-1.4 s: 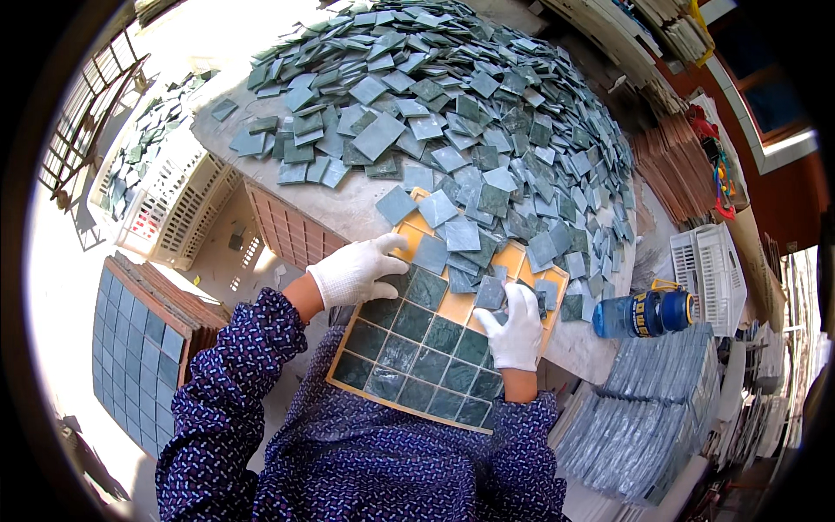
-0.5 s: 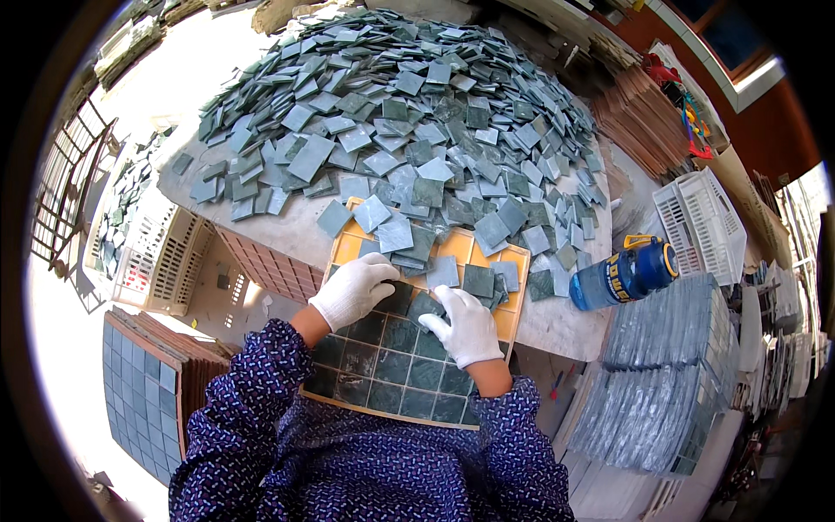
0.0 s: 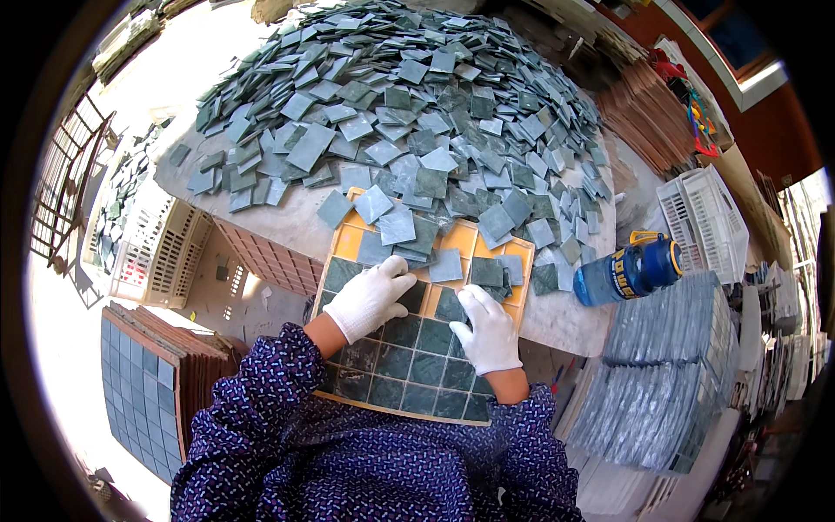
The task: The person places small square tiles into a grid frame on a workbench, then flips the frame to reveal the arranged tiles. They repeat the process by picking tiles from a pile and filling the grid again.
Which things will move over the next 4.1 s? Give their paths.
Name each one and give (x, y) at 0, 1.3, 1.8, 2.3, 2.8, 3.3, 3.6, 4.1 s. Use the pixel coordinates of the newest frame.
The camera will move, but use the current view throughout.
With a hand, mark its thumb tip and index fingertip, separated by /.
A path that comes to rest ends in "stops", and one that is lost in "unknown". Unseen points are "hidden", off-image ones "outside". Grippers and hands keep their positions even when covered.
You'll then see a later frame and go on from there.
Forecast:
light blue-grey square tile: (446, 265) (460, 279) (450, 326) (423, 342) (428, 341) (458, 333) (483, 339) (481, 335)
dark green square tile: (487, 271) (481, 293) (478, 308) (470, 318) hidden hidden hidden hidden
left hand: (401, 313)/(409, 282) (450, 294)/(464, 257) (439, 338)/(460, 298) (418, 358)/(433, 318) (424, 358)/(430, 317) (449, 350)/(456, 313) (477, 354)/(480, 318) (488, 321)/(482, 326)
right hand: (451, 327)/(457, 296) (476, 312)/(490, 283) (488, 311)/(487, 301) (465, 328)/(475, 308) (490, 297)/(505, 275) (490, 293)/(494, 272) (512, 308)/(520, 297) (500, 337)/(501, 311)

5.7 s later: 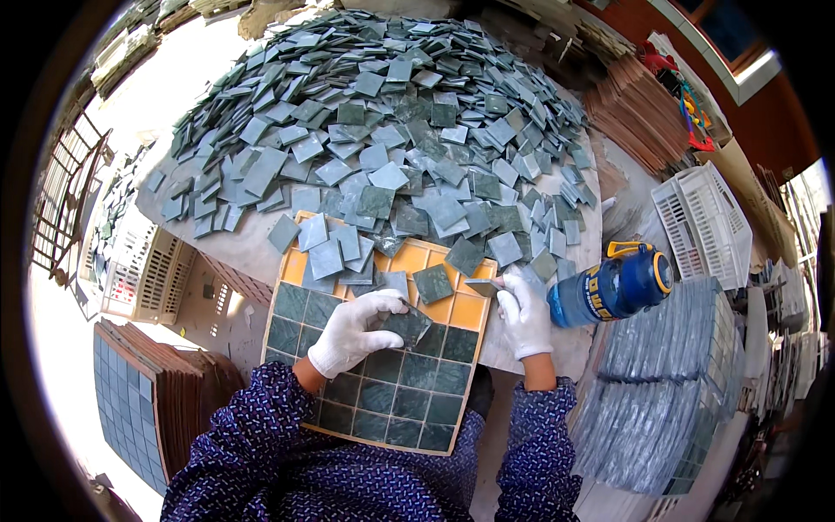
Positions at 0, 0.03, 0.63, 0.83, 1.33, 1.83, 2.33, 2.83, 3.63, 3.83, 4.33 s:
light blue-grey square tile: (408, 326) (408, 327) (372, 327) (364, 334) (356, 350) (376, 385) (284, 370) hidden hidden hidden hidden
light blue-grey square tile: (393, 284) (393, 284) (393, 284) (393, 284) (393, 284) (393, 284) (393, 284) (393, 284) (430, 300) (425, 302) (436, 294)
dark green square tile: (433, 283) (433, 283) (433, 283) (433, 283) (433, 283) (433, 283) (433, 283) (433, 283) (472, 306) (467, 307) (468, 313)
dark green square tile: (483, 286) (482, 287) (468, 311) (470, 310) (482, 313) hidden hidden hidden (461, 346) stops
left hand: (399, 343)/(400, 307) (400, 345)/(401, 311) (360, 338)/(363, 312) (352, 343)/(354, 311) (343, 355)/(348, 314) (362, 381)/(378, 368) (271, 347)/(281, 339) (227, 244)/(234, 225) (422, 317)/(433, 275) (413, 321)/(422, 282) (428, 305)/(424, 287)
right hand: (501, 293)/(498, 281) (502, 291)/(500, 280) (481, 308)/(480, 292) (486, 314)/(483, 292) (477, 320)/(490, 293) (448, 356)/(437, 348) (398, 388)/(405, 366) (442, 314)/(449, 289) (477, 325)/(488, 302) (470, 323)/(476, 294) (488, 283)/(494, 262)

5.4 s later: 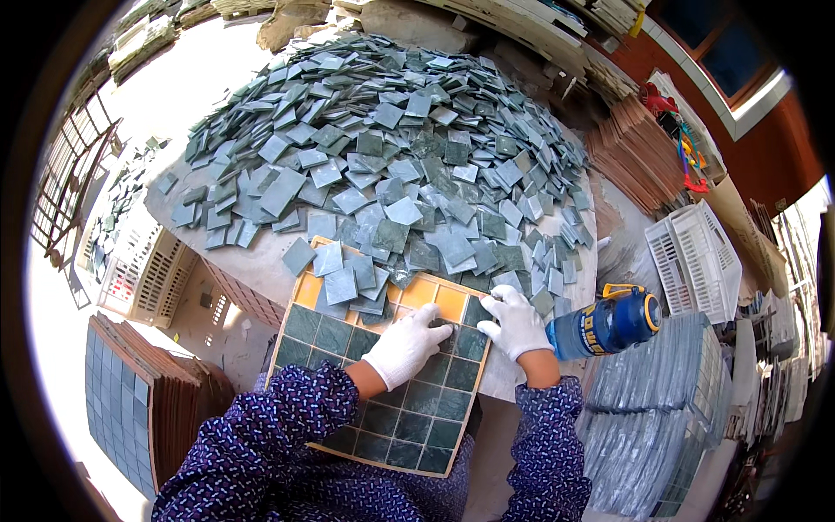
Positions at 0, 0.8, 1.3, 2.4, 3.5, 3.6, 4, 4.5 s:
dark green square tile: (479, 313) (437, 303) (441, 315) stops
grey-green square tile: hidden hidden (420, 253) (374, 301) (374, 360) (343, 357) hidden hidden
blue-grey square tile: hidden hidden hidden hidden hidden (389, 357) (346, 385) (438, 343)
left hand: (434, 348)/(447, 330) (413, 295)/(408, 271) (408, 275)/(423, 238) (371, 321)/(374, 281) (361, 365)/(370, 343) (333, 359)/(348, 348) (316, 387)/(331, 383) (128, 162)/(146, 159)
right hand: (479, 323)/(484, 298) (461, 323)/(464, 284) (460, 310)/(468, 273) (473, 291)/(481, 281) (410, 341)/(411, 323) (401, 360)/(406, 329) (351, 408)/(353, 362) (418, 352)/(429, 327)

